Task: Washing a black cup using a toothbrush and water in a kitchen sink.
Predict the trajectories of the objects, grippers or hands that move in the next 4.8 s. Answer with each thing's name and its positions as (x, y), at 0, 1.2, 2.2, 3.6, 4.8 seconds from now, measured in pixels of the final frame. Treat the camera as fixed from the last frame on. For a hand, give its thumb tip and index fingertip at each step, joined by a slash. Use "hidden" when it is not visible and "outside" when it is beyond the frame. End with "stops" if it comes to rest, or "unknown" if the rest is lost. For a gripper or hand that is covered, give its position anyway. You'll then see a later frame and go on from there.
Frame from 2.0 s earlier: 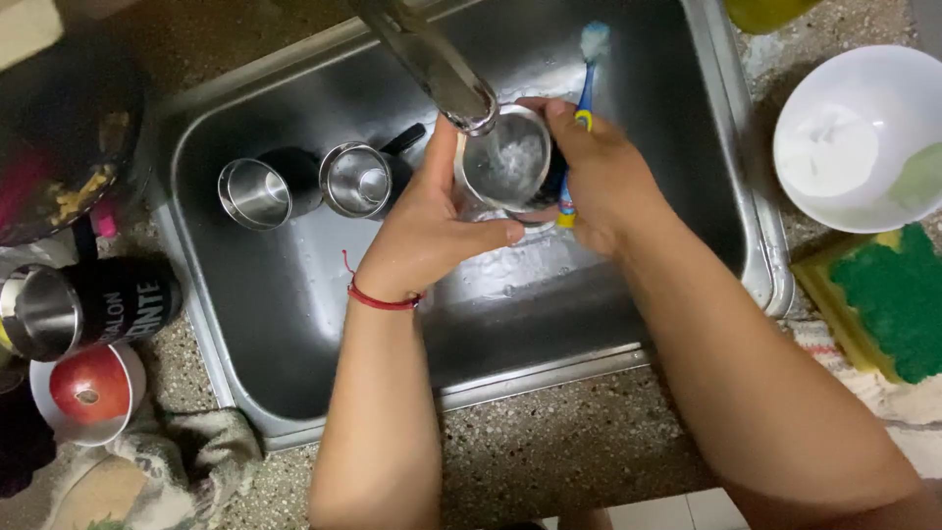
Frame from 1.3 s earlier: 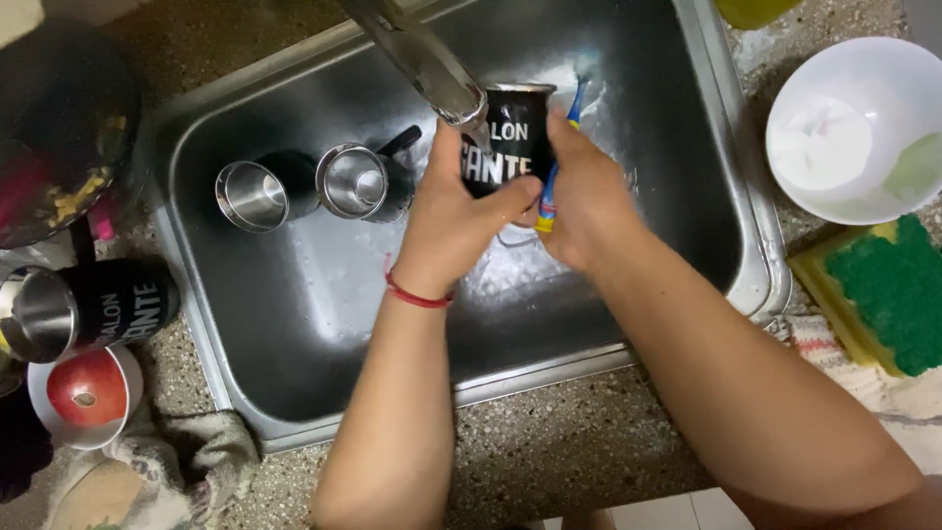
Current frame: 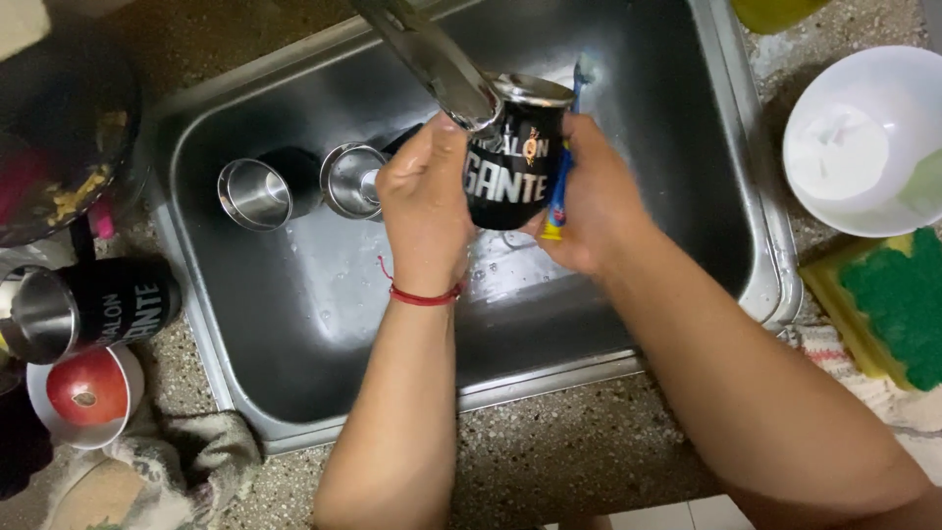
black steel-lined cup with white lettering: (515, 153) (503, 155) (487, 249) outside outside
black steel-lined cup with white lettering: (358, 180) (358, 180) (358, 180) (358, 180) (377, 174)
blue and yellow toothbrush: (568, 147) (568, 122) (569, 137) (589, 102) (534, 173)
left hand: (454, 127)/(473, 113) (525, 180)/(466, 69) (498, 285)/(458, 224) (48, 376)/outside (411, 214)/(389, 183)
right hand: (549, 119)/(515, 138) (548, 107)/(508, 122) (563, 96)/(538, 96) (583, 74)/(537, 78) (507, 192)/(516, 193)

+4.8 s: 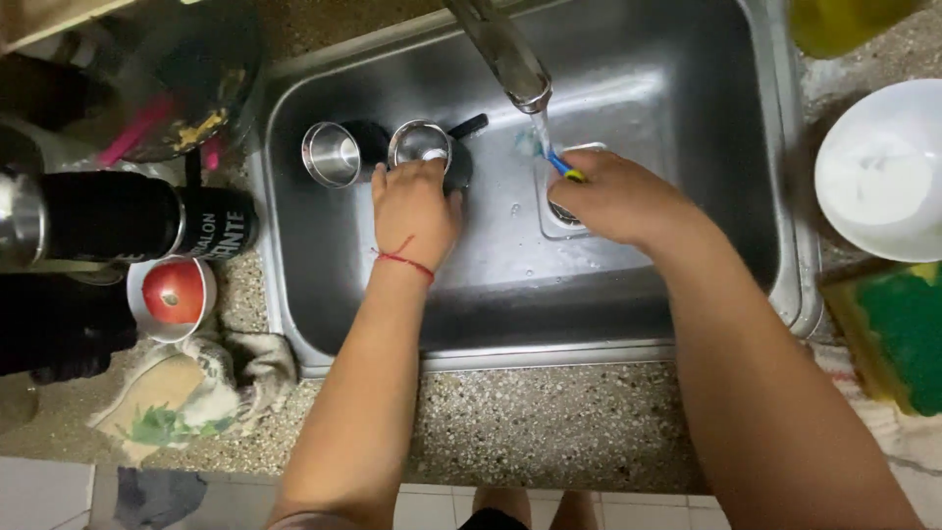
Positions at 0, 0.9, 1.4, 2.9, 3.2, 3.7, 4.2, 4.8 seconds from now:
black steel-lined cup with white lettering: (430, 156) (561, 165) (507, 149) (591, 201) (588, 178) (591, 173) (607, 194) (592, 159)
blue and yellow toothbrush: (567, 171) (662, 101) (519, 153) outside (933, 207) (919, 236) (936, 262) (658, 231)
chrome faucet spout: (497, 44) (497, 44) (461, 27) outside stops
left hand: (454, 197)/(439, 167) (531, 190)/(540, 170) (517, 144)/(534, 147) (578, 198)/(563, 232) (559, 227)/(579, 193) (593, 217)/(599, 208) (556, 191)/(580, 214) (582, 201)/(596, 176)
right hand: (538, 183)/(549, 188) (638, 96)/(644, 127) (534, 121)/(476, 81) outside outside outside/(919, 238) outside/(922, 254) (655, 251)/(661, 217)

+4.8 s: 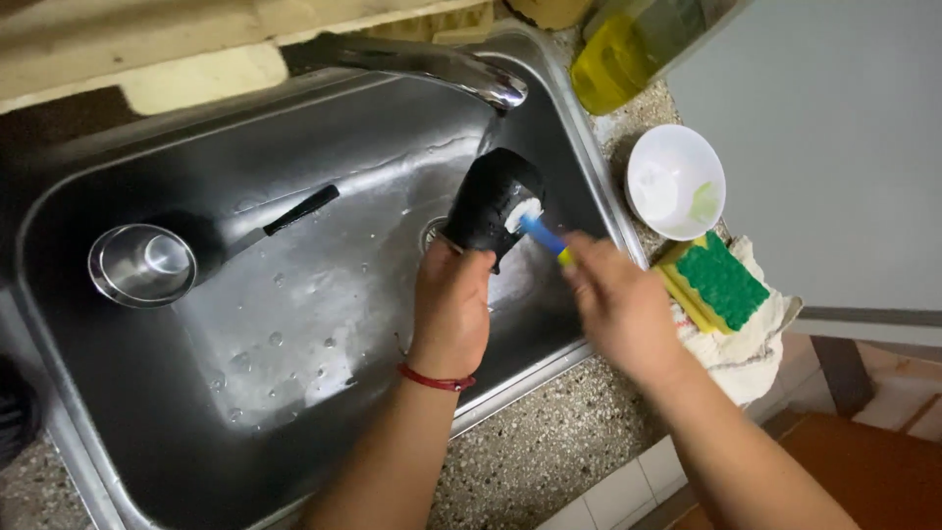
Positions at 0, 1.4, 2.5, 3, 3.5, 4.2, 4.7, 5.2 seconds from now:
black steel-lined cup with white lettering: (492, 206) (365, 192) (362, 261) (386, 277) (306, 232) (328, 224) stops
blue and yellow toothbrush: (564, 255) (428, 211) (440, 214) (446, 220) (422, 240) (409, 246) (409, 260) (414, 251)
left hand: (493, 245)/(497, 220) (325, 211)/(352, 212) (314, 259)/(331, 200) (353, 294)/(358, 258) (320, 268)/(341, 279) (322, 272)/(330, 268) (330, 267)/(341, 266) (342, 270)/(351, 278)
right hand: (566, 271)/(562, 243) (428, 223)/(420, 201) (415, 230)/(417, 228) (417, 233)/(419, 219) (428, 236)/(409, 250) (409, 264)/(403, 254) (398, 275)/(409, 280) (416, 269)/(404, 268)

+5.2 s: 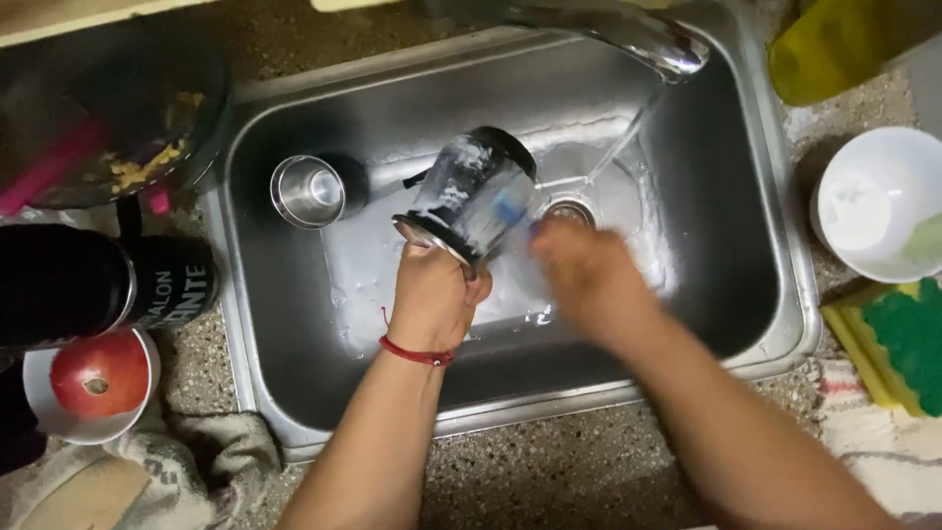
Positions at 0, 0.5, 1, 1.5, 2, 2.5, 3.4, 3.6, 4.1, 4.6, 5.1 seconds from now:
black steel-lined cup with white lettering: (471, 196) (467, 196) (479, 200) (474, 200) (476, 206) (475, 204) (489, 206) (491, 205) (484, 207) stops
blue and yellow toothbrush: (542, 236) (517, 259) (552, 214) (569, 204) (547, 222) (545, 246) (558, 228) (560, 220) (554, 235) (558, 234) (543, 248)
left hand: (469, 241)/(475, 249) (449, 242)/(464, 249) (463, 248)/(485, 264) (437, 222)/(475, 238) (471, 233)/(476, 253) (457, 235)/(471, 248) (465, 248)/(488, 253) (470, 240)/(496, 257) (462, 240)/(490, 262) (467, 244)/(489, 270) (459, 233)/(473, 247)
right hand: (539, 254)/(528, 251) (512, 264)/(510, 277) (552, 216)/(543, 239) (580, 203)/(563, 237) (543, 226)/(542, 248) (538, 255)/(535, 272) (563, 233)/(552, 243) (565, 224)/(559, 249) (556, 242)/(539, 258) (565, 256)/(547, 251) (540, 261)/(532, 269)

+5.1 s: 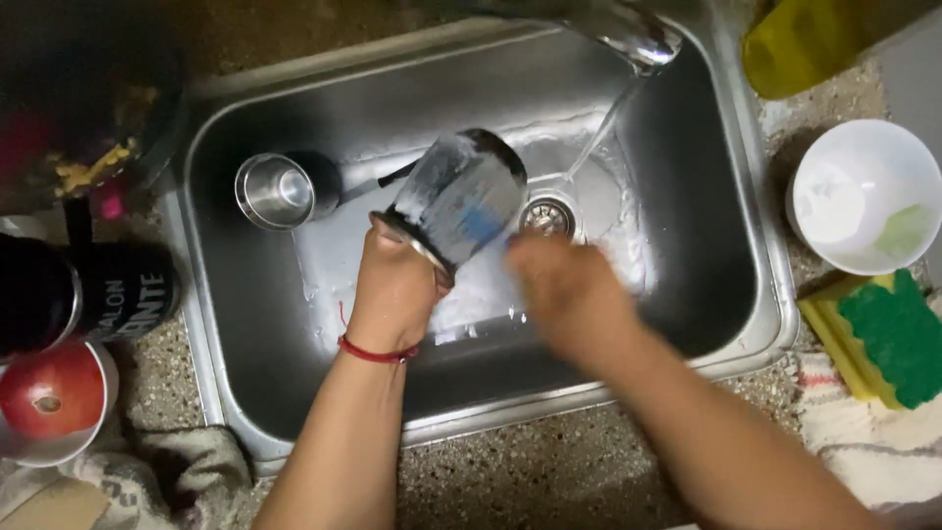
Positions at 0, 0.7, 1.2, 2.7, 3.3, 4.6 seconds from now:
black steel-lined cup with white lettering: (456, 200) (459, 199) (455, 203) (468, 209) (472, 218) (471, 223)
blue and yellow toothbrush: (518, 247) (534, 237) (552, 216) (539, 236) (537, 257) (530, 254)
left hand: (434, 232)/(448, 246) (462, 240)/(461, 230) (448, 237)/(450, 218) (445, 232)/(465, 237) (442, 233)/(461, 232) (446, 224)/(460, 208)
right hand: (515, 261)/(508, 269) (539, 248)/(534, 258) (546, 224)/(544, 251) (544, 250)/(534, 264) (522, 269)/(536, 292) (526, 271)/(520, 287)

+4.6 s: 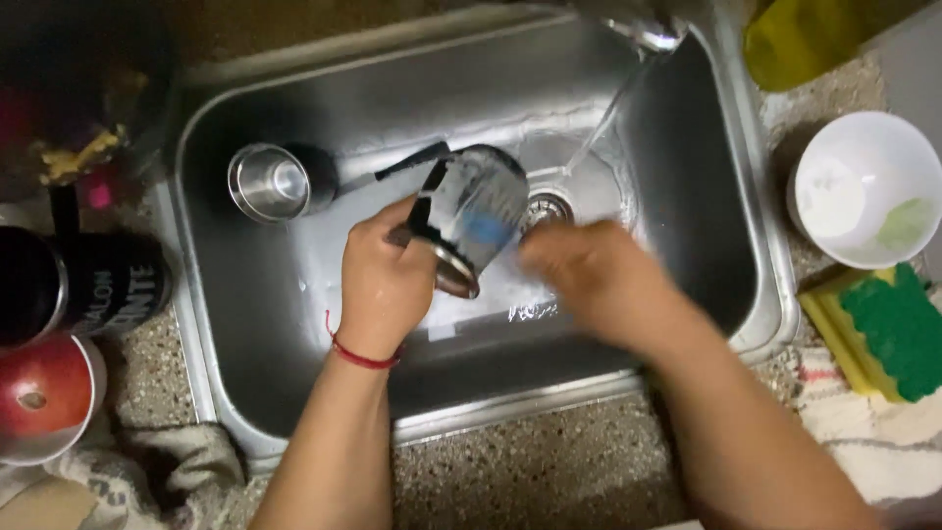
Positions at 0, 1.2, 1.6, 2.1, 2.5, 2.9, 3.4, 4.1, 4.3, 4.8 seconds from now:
blue and yellow toothbrush: (527, 247) (542, 222) (514, 261) (497, 272) (545, 214) (510, 267) (518, 250) (514, 259) (515, 264) (531, 243)
left hand: (441, 216)/(456, 200) (429, 209)/(437, 178) (435, 211)/(439, 168) (424, 214)/(423, 169) (421, 221)/(425, 171) (416, 224)/(415, 177) (415, 227)/(422, 178) (411, 219)/(411, 173) (412, 209)/(409, 166) (422, 210)/(423, 169)
right hand: (523, 264)/(517, 281) (529, 232)/(525, 245) (517, 270)/(515, 291) (495, 270)/(502, 296) (536, 243)/(522, 251) (508, 261)/(513, 290) (518, 255)/(531, 284) (516, 250)/(528, 280) (508, 269)/(530, 289) (524, 246)/(531, 269)

